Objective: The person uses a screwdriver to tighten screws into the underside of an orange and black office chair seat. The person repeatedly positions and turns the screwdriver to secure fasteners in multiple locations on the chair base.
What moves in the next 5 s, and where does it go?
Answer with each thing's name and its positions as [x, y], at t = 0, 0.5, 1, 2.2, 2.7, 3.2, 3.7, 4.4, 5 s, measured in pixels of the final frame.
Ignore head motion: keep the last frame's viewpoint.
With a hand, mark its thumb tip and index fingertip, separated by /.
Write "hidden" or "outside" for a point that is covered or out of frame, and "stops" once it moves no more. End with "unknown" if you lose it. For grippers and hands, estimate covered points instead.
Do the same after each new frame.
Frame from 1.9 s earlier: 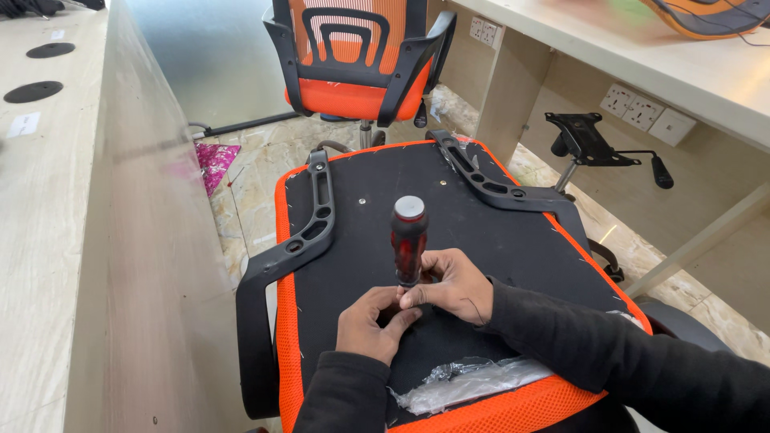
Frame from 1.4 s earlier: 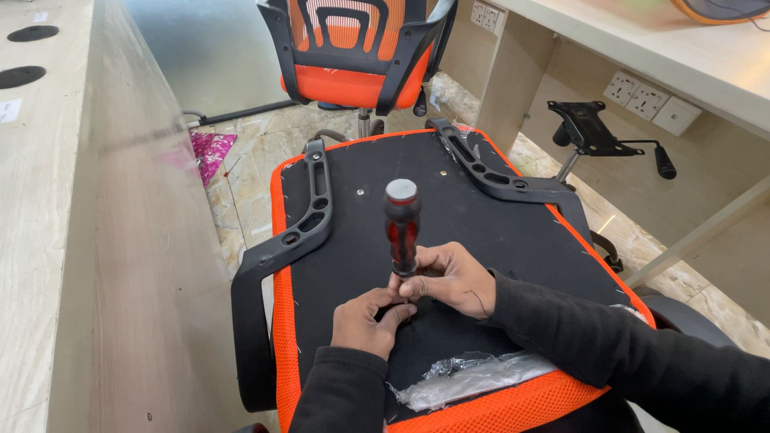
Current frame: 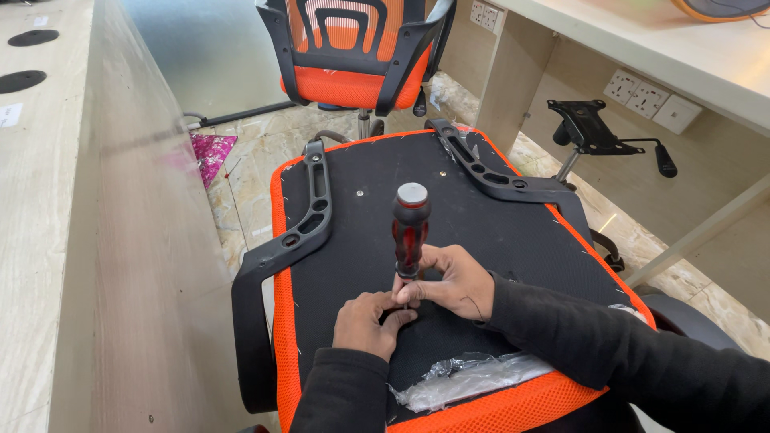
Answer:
red and black screwdriver: [409, 245] [399, 241] [406, 243] [408, 261] [394, 261] [397, 261] [403, 252] stops

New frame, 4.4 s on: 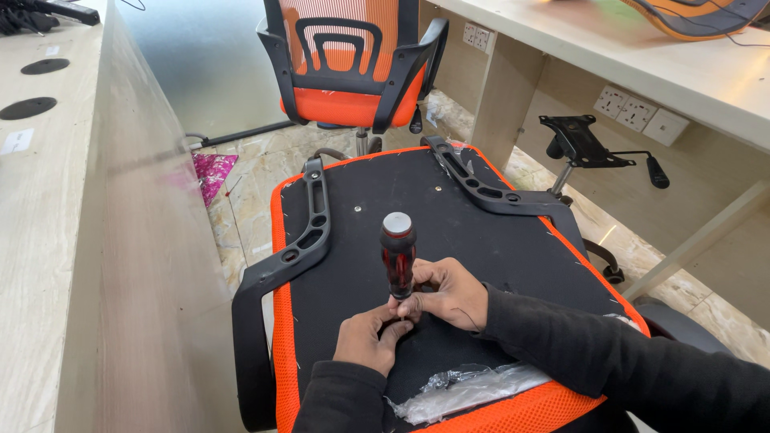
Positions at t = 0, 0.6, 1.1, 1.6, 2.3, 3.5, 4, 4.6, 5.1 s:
red and black screwdriver: [399, 268] [399, 270] [401, 277] [402, 276] [408, 273] [402, 277] [399, 269] [413, 245] [539, 201]
left hand: [410, 323]/[414, 313] [410, 328]/[405, 312] [408, 329]/[408, 315] [408, 330]/[407, 318] [411, 326]/[411, 316] [414, 333]/[404, 319] [410, 331]/[410, 324] [414, 332]/[397, 288] [446, 320]/[443, 315]
right hand: [402, 311]/[396, 305] [401, 314]/[407, 299] [401, 318]/[396, 306] [401, 322]/[396, 307] [405, 313]/[396, 308] [402, 321]/[402, 304] [410, 296]/[389, 282] [417, 274]/[400, 259] [548, 220]/[522, 212]

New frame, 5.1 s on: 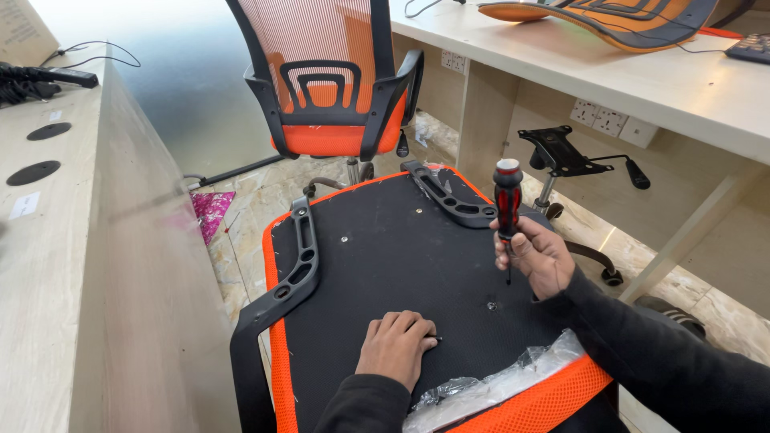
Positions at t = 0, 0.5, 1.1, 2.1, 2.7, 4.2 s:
red and black screwdriver: [508, 215] [538, 221] [517, 227] [502, 240] [510, 234] [502, 239]
left hand: [434, 338]/[431, 333] [455, 284]/[457, 278] [464, 271]/[470, 261] [503, 301]/[501, 302] [508, 309]/[491, 301] [505, 304]/[496, 292]
right hand: [517, 233]/[494, 227] [551, 231]/[521, 230] [522, 245]/[501, 236] [515, 255]/[489, 248] [506, 259]/[489, 250] [502, 276]/[493, 272]

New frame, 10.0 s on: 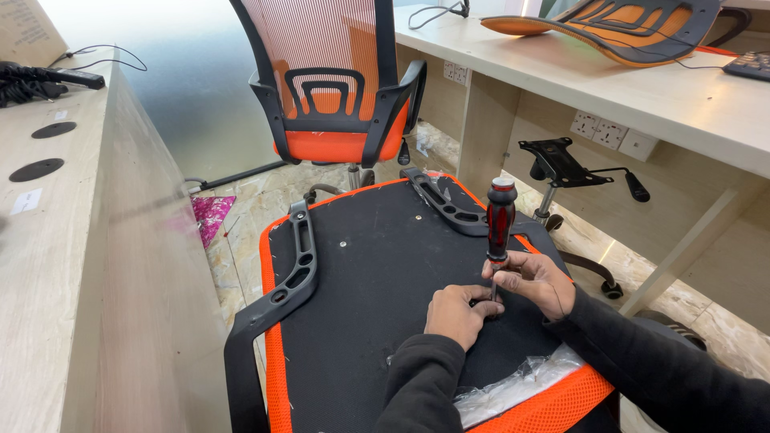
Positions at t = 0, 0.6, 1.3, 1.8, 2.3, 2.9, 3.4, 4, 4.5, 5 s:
red and black screwdriver: [498, 235] [508, 237] [503, 237] [500, 236] [501, 237] [511, 239] [515, 236] [510, 236] [507, 239] [500, 237]

